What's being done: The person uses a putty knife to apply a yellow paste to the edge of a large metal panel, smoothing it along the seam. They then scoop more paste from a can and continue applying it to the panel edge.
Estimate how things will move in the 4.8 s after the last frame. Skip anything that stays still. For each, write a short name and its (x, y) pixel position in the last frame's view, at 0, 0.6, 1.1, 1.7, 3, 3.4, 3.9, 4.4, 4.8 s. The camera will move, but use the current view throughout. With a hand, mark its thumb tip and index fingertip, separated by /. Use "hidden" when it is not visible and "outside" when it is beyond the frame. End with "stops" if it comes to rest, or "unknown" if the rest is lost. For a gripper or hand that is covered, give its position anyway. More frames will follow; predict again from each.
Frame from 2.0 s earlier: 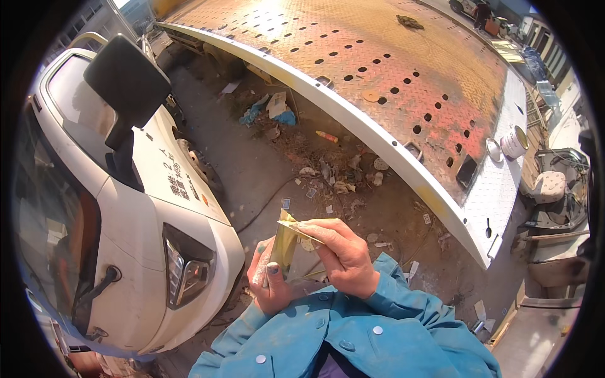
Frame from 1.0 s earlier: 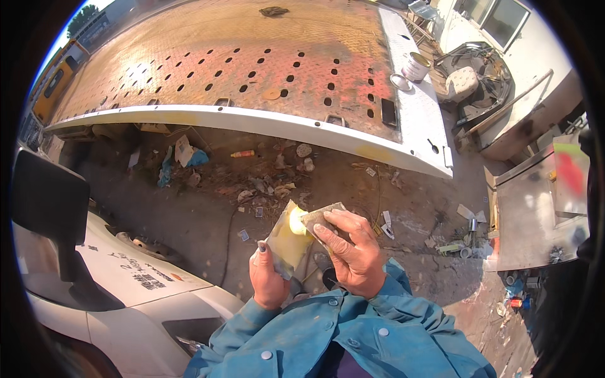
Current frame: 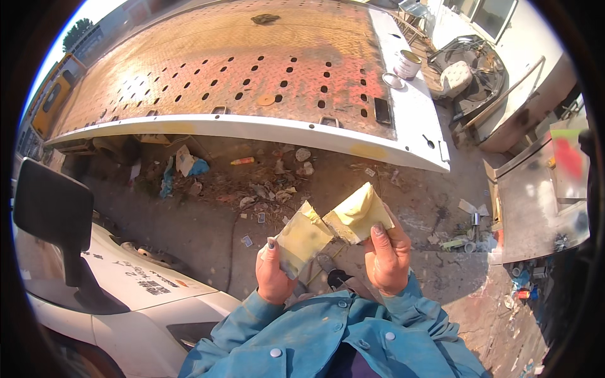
metal putty scraper blade with yellow paste: (302, 240) (292, 223) (300, 238) (288, 239) (258, 229) (270, 240) (242, 236) (245, 237) (266, 248)
metal putty scraper blade: (359, 215) (312, 243) (328, 231) (337, 214) (304, 232) (295, 237) (280, 251) (291, 256) (300, 245)
left hand: (266, 241)/(292, 229) (259, 233)/(289, 220) (291, 258)/(298, 231) (253, 241)/(283, 225) (238, 246)/(262, 225) (239, 246)/(268, 230) (233, 253)/(245, 231) (231, 257)/(246, 233) (235, 251)/(264, 241)
right hand: (372, 227)/(368, 203) (321, 270)/(297, 259) (338, 233)/(327, 220) (349, 233)/(343, 205) (324, 244)/(309, 229) (315, 244)/(294, 229) (299, 263)/(277, 250) (313, 263)/(292, 254) (312, 254)/(295, 240)

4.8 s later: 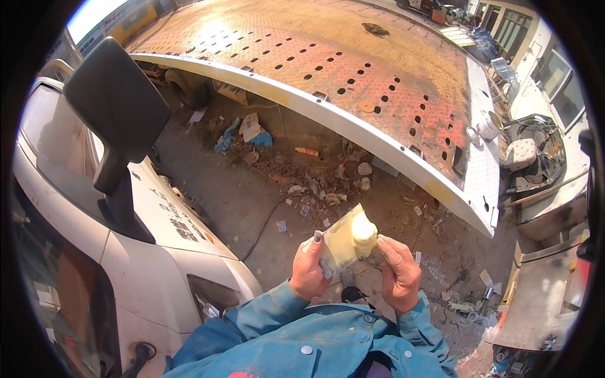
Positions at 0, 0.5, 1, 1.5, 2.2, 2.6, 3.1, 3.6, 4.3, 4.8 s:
metal putty scraper blade with yellow paste: (346, 239) (332, 221) (337, 224) (347, 238) (356, 241) (348, 222) (348, 235) (337, 217) (345, 238) (343, 226)
metal putty scraper blade: (381, 248) (360, 252) (373, 254) (395, 240) (387, 238) (357, 259) (386, 246) (365, 246) (402, 222) (367, 235)
left hand: (316, 230)/(344, 232) (308, 231)/(327, 219) (314, 237)/(333, 223) (317, 230)/(346, 227) (343, 258)/(355, 232) (327, 236)/(343, 217) (317, 227)/(346, 223) (306, 223)/(330, 214) (313, 229)/(343, 224) (312, 230)/(341, 224)
right hand: (386, 259)/(381, 241) (374, 271)/(366, 252) (386, 271)/(378, 256) (394, 256)/(394, 237) (395, 240)/(389, 225) (371, 274)/(358, 263) (390, 256)/(388, 237) (375, 267)/(369, 248) (404, 241)/(408, 216) (363, 265)/(350, 244)

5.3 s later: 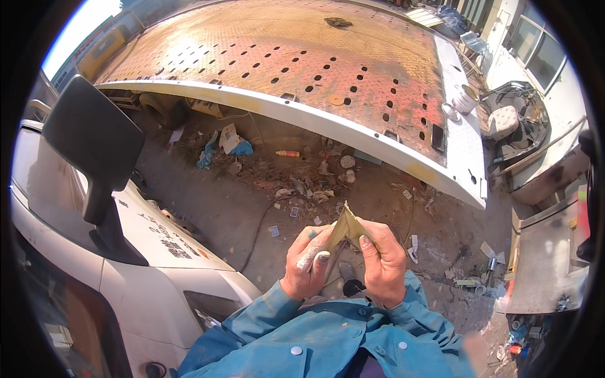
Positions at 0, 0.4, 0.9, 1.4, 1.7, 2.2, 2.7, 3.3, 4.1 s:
metal putty scraper blade with yellow paste: (337, 232) (322, 221) (328, 225) (320, 216) (329, 211) (326, 228) (324, 200) (327, 142) (345, 126)
metal putty scraper blade: (356, 230) (367, 228) (375, 214) (360, 222) (333, 237) (362, 213) (338, 224) (338, 174) (363, 130)
left hand: (329, 252)/(333, 226) (294, 227)/(315, 214) (297, 223)/(325, 219) (300, 228)/(314, 211) (317, 233)/(324, 210) (294, 221)/(324, 215) (292, 204)/(320, 199) (312, 148)/(323, 144) (329, 112)/(347, 123)
right hand: (361, 243)/(356, 223) (381, 239)/(374, 222) (373, 232)/(371, 211) (368, 232)/(362, 215) (347, 252)/(334, 234) (368, 230)/(367, 205) (339, 253)/(321, 234) (351, 191)/(340, 173) (355, 142)/(351, 126)

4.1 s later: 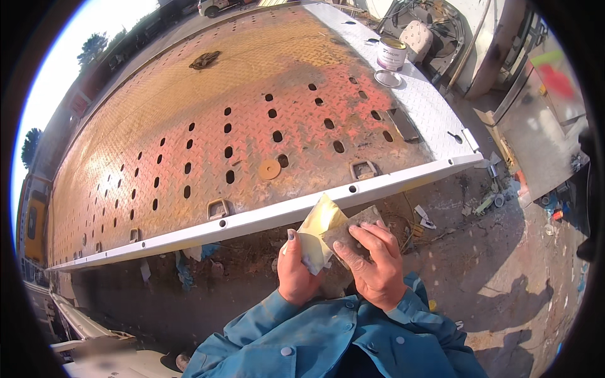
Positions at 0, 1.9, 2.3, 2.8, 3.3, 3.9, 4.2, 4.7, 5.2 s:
metal putty scraper blade with yellow paste: (319, 230) (294, 209) (290, 217) (299, 217) (294, 215) (293, 225) (296, 226) (299, 224) (297, 230)
metal putty scraper blade: (353, 233) (429, 190) (396, 191) (420, 190) (423, 202) (450, 178) (454, 176) (455, 183) (454, 178)
left hand: (288, 231)/(316, 220) (273, 199)/(287, 200) (270, 206)/(284, 208) (279, 205)/(293, 206) (276, 204)/(290, 205) (275, 211)/(287, 210) (276, 215)/(291, 213) (279, 212)/(295, 210) (279, 215)/(291, 215)
right hand: (353, 256)/(336, 245) (423, 196)/(422, 191) (389, 195)/(401, 185) (415, 195)/(417, 189) (433, 203)/(430, 200) (459, 175)/(456, 175) (462, 168)/(460, 169) (464, 180)/(461, 181) (463, 177)/(458, 176)

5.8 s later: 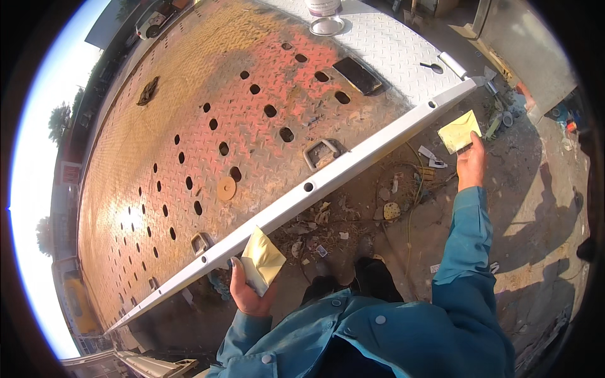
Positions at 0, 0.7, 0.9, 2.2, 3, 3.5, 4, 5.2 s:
metal putty scraper blade with yellow paste: (262, 260) (212, 266) (200, 273) (211, 265) (229, 269) (216, 245) (216, 255) (213, 264)
metal putty scraper blade: (459, 132) (345, 194) (334, 194) (276, 234) (256, 291) (322, 239) (385, 160) (387, 155)
left hand: (229, 259)/(251, 243) (186, 258)/(205, 249) (177, 264)/(196, 257) (187, 258)/(208, 250) (205, 265)/(220, 263) (193, 243)/(207, 242) (191, 255)/(207, 245) (190, 261)/(206, 253)
right hand: (472, 134)/(467, 126) (352, 198)/(349, 192) (325, 197)/(333, 186) (276, 242)/(278, 227) (263, 302)/(252, 293) (323, 246)/(325, 233) (378, 168)/(385, 155) (382, 162)/(387, 151)

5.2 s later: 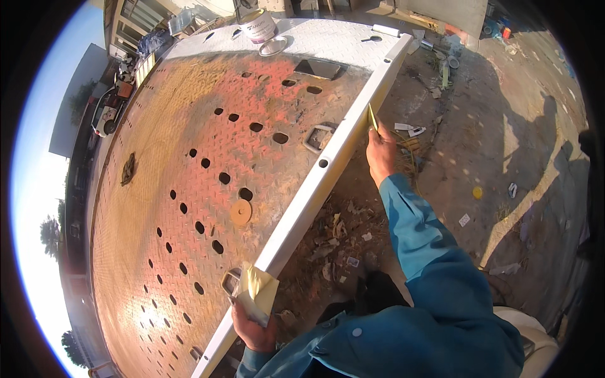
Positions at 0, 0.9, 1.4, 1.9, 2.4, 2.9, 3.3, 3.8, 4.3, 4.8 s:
metal putty scraper blade with yellow paste: (256, 294) (230, 331) (231, 336) (231, 327) (228, 327) (233, 336) (223, 348) (233, 358) (219, 353) (197, 348)
metal putty scraper blade: (372, 119) (290, 258) (344, 186) (300, 240) (324, 239) (335, 196) (282, 275) (239, 364) (224, 368) (278, 313)
left hand: (228, 299)/(244, 285) (206, 335)/(222, 325) (205, 338)/(221, 328) (202, 328)/(221, 317) (201, 326)/(219, 314) (205, 336)/(222, 324) (198, 349)/(216, 337) (213, 358)/(224, 348) (201, 355)/(212, 349) (182, 353)/(191, 346)
right hand: (371, 126)/(370, 117) (291, 267)/(289, 251) (343, 199)/(344, 186) (298, 249)/(299, 232) (326, 247)/(325, 233) (330, 203)/(332, 187) (283, 282)/(281, 268) (245, 371)/(237, 356) (236, 375)/(220, 371) (281, 320)/(278, 308)

